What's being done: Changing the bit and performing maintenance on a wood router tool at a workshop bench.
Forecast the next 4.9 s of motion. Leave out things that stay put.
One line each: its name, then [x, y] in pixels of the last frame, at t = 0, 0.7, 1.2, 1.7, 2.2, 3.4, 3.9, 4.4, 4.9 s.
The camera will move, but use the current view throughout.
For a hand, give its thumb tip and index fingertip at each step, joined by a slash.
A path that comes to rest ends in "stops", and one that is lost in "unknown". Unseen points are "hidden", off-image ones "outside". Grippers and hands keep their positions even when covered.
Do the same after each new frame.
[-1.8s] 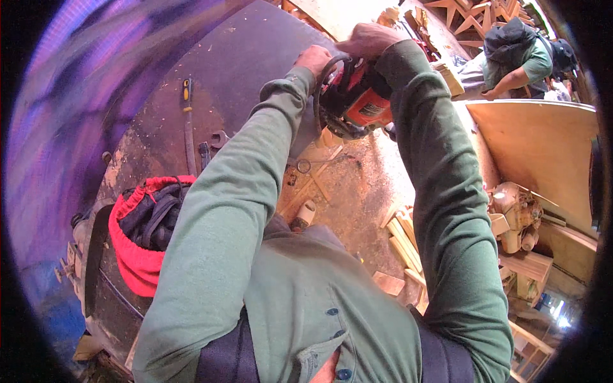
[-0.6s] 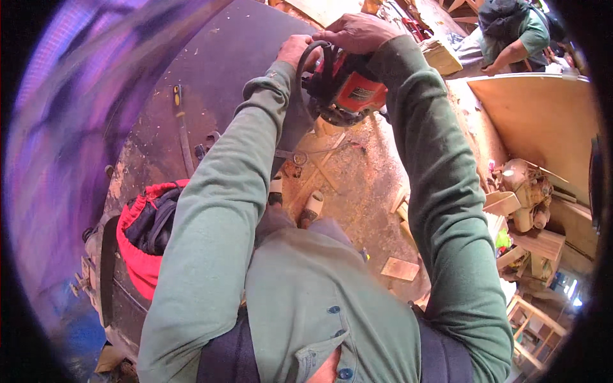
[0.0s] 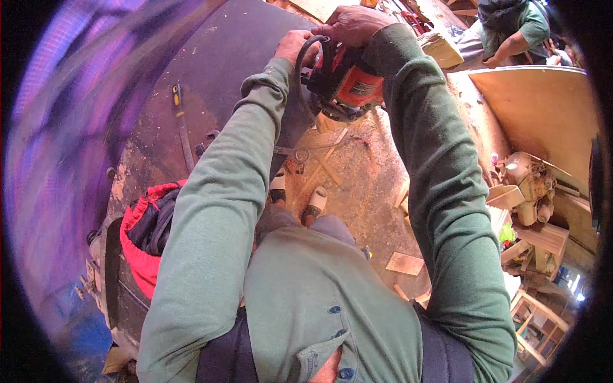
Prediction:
red and black plunge router: [351, 81] [353, 79] [353, 64] [353, 36] [356, 34] [362, 28] [359, 39] [337, 62] [325, 64]
left hand: [317, 46]/[315, 45] [317, 41]/[315, 44] [313, 33]/[309, 36] [304, 17]/[308, 24] [300, 15]/[306, 20] [317, 12]/[320, 13] [310, 26]/[307, 30] [297, 67]/[294, 70] [290, 107]/[292, 97]
right hand: [317, 25]/[331, 33] [407, 95]/[397, 98] [403, 71]/[399, 81] [396, 23]/[402, 31] [394, 18]/[397, 24] [404, 26]/[406, 35] [392, 31]/[396, 41] [364, 36]/[373, 43] [334, 29]/[349, 32]

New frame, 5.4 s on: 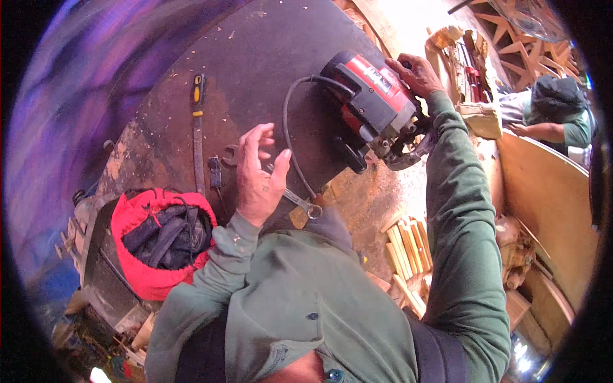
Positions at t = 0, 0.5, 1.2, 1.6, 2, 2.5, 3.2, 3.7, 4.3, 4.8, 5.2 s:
red and black plunge router: [374, 101] [367, 99] [374, 110] [375, 115] [371, 118] [375, 117] [372, 119] [360, 119] [359, 114] [400, 97] [408, 98]
left hand: [287, 152]/[277, 135] [335, 157]/[328, 145] [375, 162]/[372, 161] [375, 170]/[374, 166] [339, 143]/[345, 140] [322, 136]/[327, 133] [333, 141]/[339, 135] [330, 142]/[333, 137] [333, 137]/[335, 130] [349, 106]/[354, 92] [376, 83]/[380, 83]
right hand: [386, 63]/[398, 70] [371, 57]/[380, 60] [430, 109]/[426, 94] [433, 112]/[431, 96] [437, 113]/[435, 102] [359, 118]/[369, 94] [358, 121]/[366, 99] [382, 71]/[384, 56] [379, 78]/[376, 67] [434, 65]/[440, 57] [450, 89]/[453, 88]

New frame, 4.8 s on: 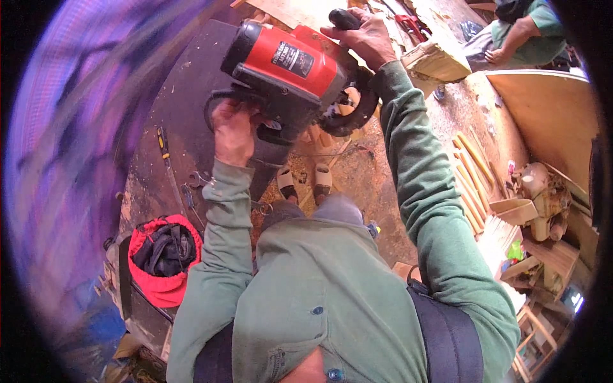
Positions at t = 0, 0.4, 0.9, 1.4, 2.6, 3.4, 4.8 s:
red and black plunge router: [295, 79] [308, 76] [330, 98] [340, 91] [337, 102] stops
left hand: [244, 111]/[245, 97] [262, 80]/[267, 78] [286, 94]/[291, 90] [298, 86]/[303, 81] [300, 89]/[308, 90] [294, 80]/[307, 70] [287, 58]/[286, 57]
right hand: [321, 32]/[332, 20] [353, 44]/[367, 42] [378, 81]/[386, 82] [384, 90]/[390, 86] outside/[326, 11] [308, 20]/[328, 39] [311, 71]/[331, 36]

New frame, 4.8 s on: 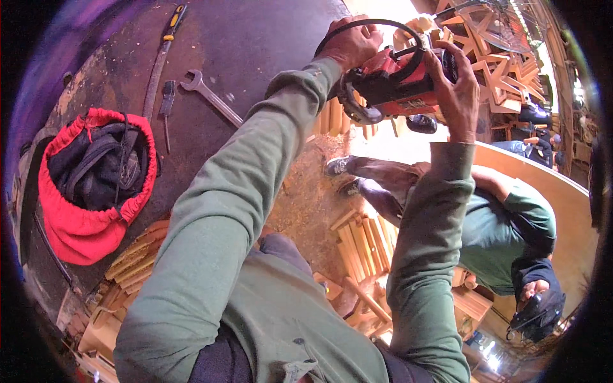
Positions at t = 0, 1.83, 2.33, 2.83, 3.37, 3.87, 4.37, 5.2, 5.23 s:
red and black plunge router: [400, 84] [390, 31] [398, 33] [414, 58] [392, 80] [393, 81] [393, 83] stops
left hand: [378, 31]/[369, 30] [381, 9]/[372, 9] [343, 11]/[337, 1] [378, 13]/[372, 15] [372, 38]/[371, 39] [369, 40]/[369, 42] [370, 43]/[371, 41] [361, 51]/[374, 48] [362, 55]/[375, 53]
right hand: [427, 53]/[441, 45] outside outside [434, 1]/outside [442, 51]/[442, 46] [446, 44]/[442, 44] [427, 22]/[419, 37] [424, 25]/[420, 44] [423, 25]/[420, 44]

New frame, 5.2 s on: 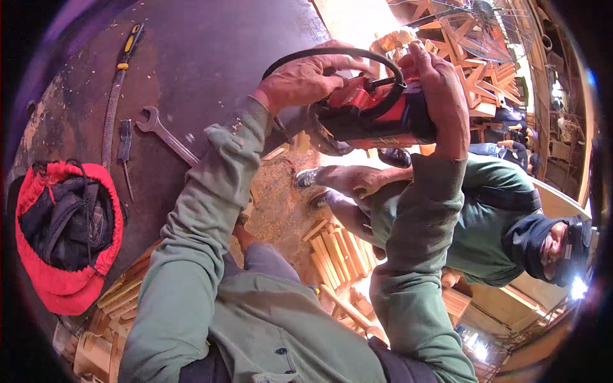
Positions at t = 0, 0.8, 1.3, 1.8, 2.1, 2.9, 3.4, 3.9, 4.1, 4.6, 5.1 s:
red and black plunge router: [375, 113] [374, 112] [372, 70] [370, 62] [376, 65] [376, 64] [370, 64] [362, 65] [366, 64] [334, 50] [328, 60]
left hand: [340, 77]/[354, 75] [347, 52]/[342, 50] [328, 25]/[322, 26] [338, 7]/outside [336, 6]/outside [338, 8]/[331, 4] outside [330, 10]/[321, 7] [323, 13]/[308, 15] [288, 21]/[283, 23] [291, 50]/[289, 40]
right hand: [413, 45]/[404, 65] [438, 100]/[437, 85] [435, 30]/[425, 27] [413, 32]/[404, 32] [409, 31]/[400, 33] [375, 3]/[365, 11] outside/[346, 4] outside outside outside outside/[318, 12]

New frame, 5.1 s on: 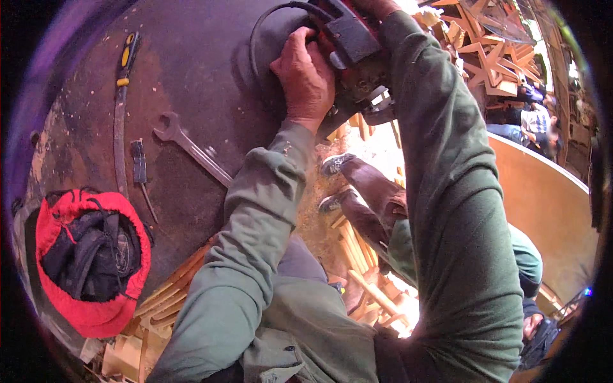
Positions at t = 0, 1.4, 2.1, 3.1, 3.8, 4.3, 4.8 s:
red and black plunge router: [356, 53] [342, 47] [348, 57] [345, 61] stops
left hand: [316, 44]/[313, 33] [287, 31]/[287, 17] [309, 83]/[293, 38] [375, 35]/[355, 20] stops
right hand: outside [347, 135]/[383, 112] [342, 148]/[378, 119] [326, 157]/[382, 126] [322, 161]/[379, 124] unknown

